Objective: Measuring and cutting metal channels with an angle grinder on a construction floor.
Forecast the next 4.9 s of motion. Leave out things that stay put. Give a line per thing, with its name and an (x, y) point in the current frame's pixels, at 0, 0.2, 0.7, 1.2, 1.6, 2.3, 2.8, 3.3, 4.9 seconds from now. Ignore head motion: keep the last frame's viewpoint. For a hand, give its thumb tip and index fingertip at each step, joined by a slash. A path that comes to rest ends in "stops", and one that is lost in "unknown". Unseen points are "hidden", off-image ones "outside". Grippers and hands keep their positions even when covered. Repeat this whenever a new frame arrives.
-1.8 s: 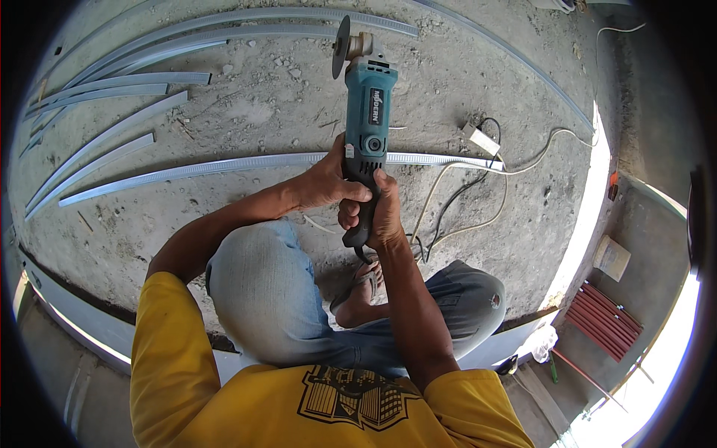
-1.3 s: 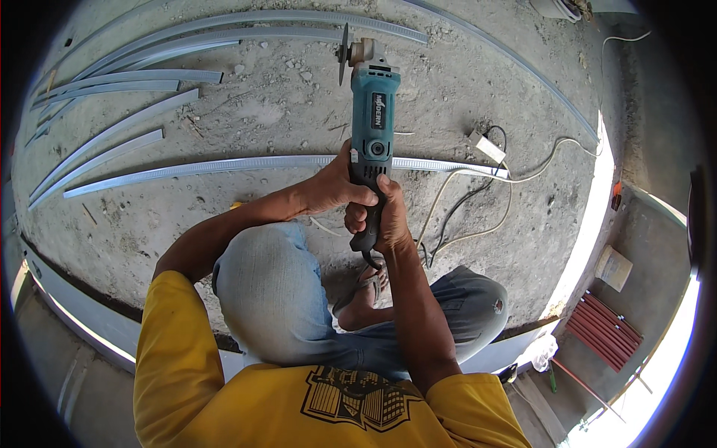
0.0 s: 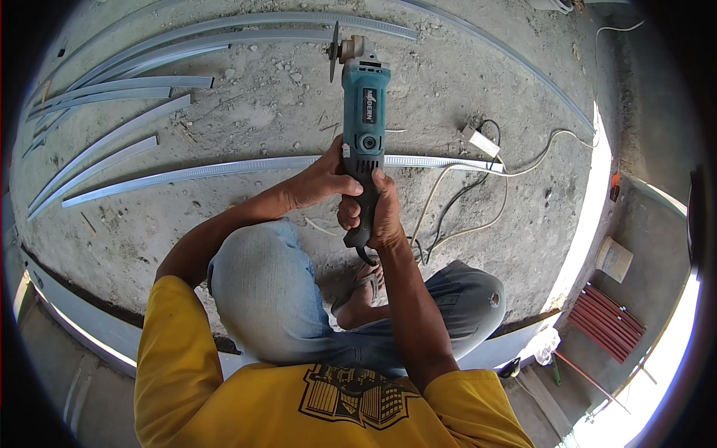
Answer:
teal angle grinder: (364, 125) (364, 128) (364, 128) (363, 126) (362, 130) (357, 134) (359, 131) (352, 132) (351, 177)
left hand: (357, 185)/(362, 140) (362, 195)/(357, 143) (366, 195)/(361, 145) (348, 165)/(358, 137) (355, 154)/(364, 126) (358, 194)/(350, 141) (345, 163)/(348, 133) (353, 149)/(363, 126) (353, 194)/(355, 174)
right hand: (380, 166)/(349, 187) (369, 172)/(344, 191) (374, 168)/(345, 188) (375, 169)/(342, 189) (371, 171)/(343, 190) (368, 173)/(342, 191) (382, 168)/(340, 184) (350, 193)/(339, 190) (343, 236)/(378, 205)

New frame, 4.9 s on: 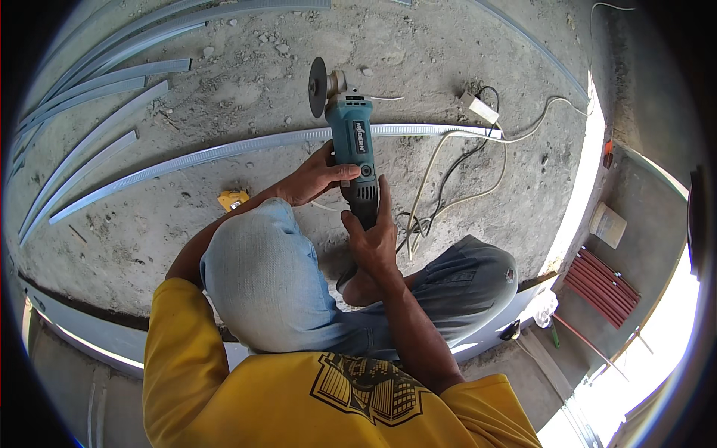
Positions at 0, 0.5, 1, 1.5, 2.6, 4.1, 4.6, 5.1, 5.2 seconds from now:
teal angle grinder: (353, 151) (352, 168) (346, 168) (346, 167) (359, 155) (383, 133) (375, 120) stops
long silver metal channel: (272, 140) (258, 142) (258, 142) (256, 142) (257, 137) (257, 89) (247, 94) stops
left hand: (357, 170)/(354, 146) (290, 154)/(289, 128) (288, 148)/(290, 129) (287, 148)/(290, 130) (291, 143)/(292, 124) (283, 90)/(285, 69) (294, 90)/(296, 71) stops
right hand: (349, 215)/(383, 178) (351, 230)/(382, 193) (346, 226)/(374, 191) (346, 224)/(373, 188) (354, 217)/(382, 182) (382, 217)/(417, 167) (379, 195)/(408, 149) (378, 189)/(408, 141) (378, 189)/(407, 142)

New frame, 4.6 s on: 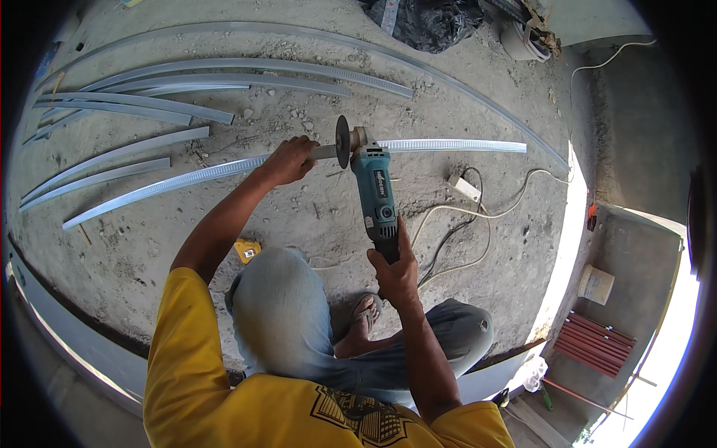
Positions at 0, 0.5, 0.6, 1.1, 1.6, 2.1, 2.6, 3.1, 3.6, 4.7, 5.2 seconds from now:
teal angle grinder: (375, 194) (374, 190) (374, 190) (374, 190) (377, 186) (386, 180) (389, 179) (390, 179) (390, 174) (386, 172) (383, 173)
left hand: (312, 162)/(316, 147) (312, 164)/(316, 149) (313, 164)/(316, 149) (314, 166)/(318, 150) (317, 164)/(321, 149) (328, 157)/(330, 144) (332, 152)/(335, 138) (333, 153)/(334, 139) (332, 151)/(333, 138) stops
right hand: (374, 254)/(400, 219) (374, 249)/(400, 212) (374, 249)/(399, 213) (374, 248)/(398, 214) (376, 245)/(401, 210) (383, 239)/(409, 205) (391, 237)/(415, 203) (390, 239)/(415, 205) (390, 231)/(413, 198) (387, 229)/(411, 195) (384, 230)/(408, 198)

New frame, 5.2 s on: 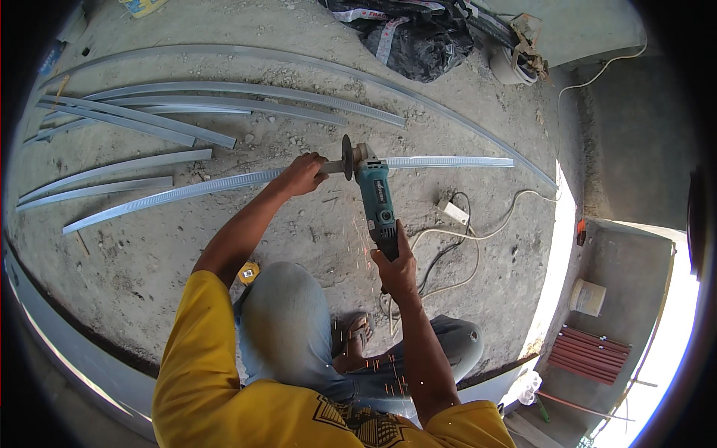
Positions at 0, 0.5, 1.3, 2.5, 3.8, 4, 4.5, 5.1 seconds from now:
teal angle grinder: (376, 199) (380, 204) (513, 235) (507, 218) (499, 216) (491, 210) (464, 194) (383, 167)
long silver metal channel: (280, 174) (205, 180) (213, 223) (234, 220) (258, 202) (250, 205) (230, 210) (237, 213)
short silver metal channel piece: hidden (405, 185) (424, 188) (296, 178) stops
left hand: (324, 177)/(325, 163) (320, 166)/(322, 152) (349, 198)/(353, 178) (257, 227)/(258, 212) (294, 199)/(298, 180) (290, 203)/(293, 181) (230, 238)/(220, 223) (163, 276)/(153, 258)
right hand: (378, 253)/(400, 223) (376, 254)/(399, 225) (491, 278)/(508, 263) (490, 260)/(499, 247) (482, 260)/(492, 245) (476, 255)/(487, 239) (453, 249)/(466, 228) (382, 232)/(397, 194)

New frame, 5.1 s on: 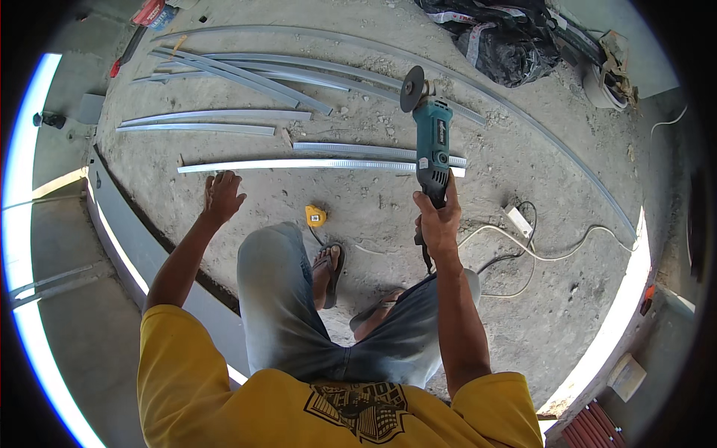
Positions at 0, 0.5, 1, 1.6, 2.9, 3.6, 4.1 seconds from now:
teal angle grinder: (432, 143) (359, 147) (335, 167) (312, 173) (307, 182) stops
long silver metal channel: (317, 164) (310, 164) (316, 166) (311, 163) (286, 160) stops
left hand: (243, 196)/(239, 180) (254, 189)/(252, 166) (267, 176)/(269, 157) (267, 168)/(274, 154) (272, 168)/(281, 154) stops
right hand: (419, 196)/(446, 172) (357, 201)/(385, 171) (315, 217)/(350, 196) (296, 222)/(327, 201) (295, 222)/(321, 206) stops

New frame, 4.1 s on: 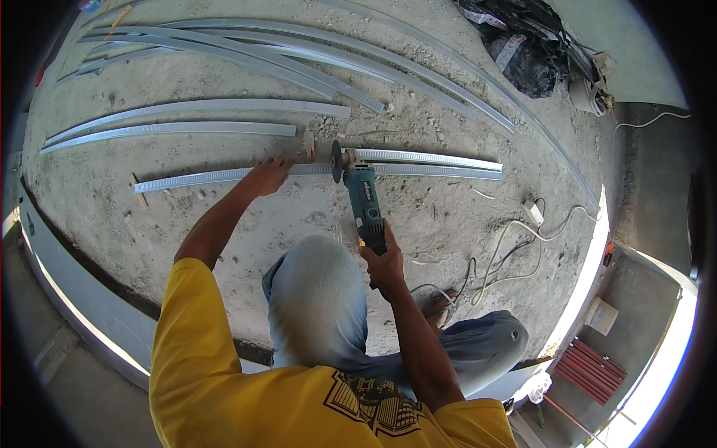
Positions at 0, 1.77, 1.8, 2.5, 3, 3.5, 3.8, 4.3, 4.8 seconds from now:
teal angle grinder: (364, 200) (399, 189) (399, 189) (406, 184) (408, 185) (409, 185) (412, 185) stops
long silver metal channel: (314, 169) (326, 153) (326, 152) (331, 148) stops
left hand: (283, 177)/(293, 158) (303, 161)/(312, 145) (303, 161)/(312, 145) (310, 157)/(318, 139) (313, 151)/(318, 135) (317, 153)/(322, 136) (319, 152)/(324, 135) (322, 152)/(327, 134) (323, 153)/(331, 134)
right hand: (363, 251)/(383, 223) (395, 246)/(419, 214) (395, 246)/(419, 214) (402, 242)/(425, 212) (404, 241)/(431, 210) (404, 242)/(428, 212) (406, 243)/(431, 211) (408, 238)/(433, 207) (409, 235)/(434, 204)

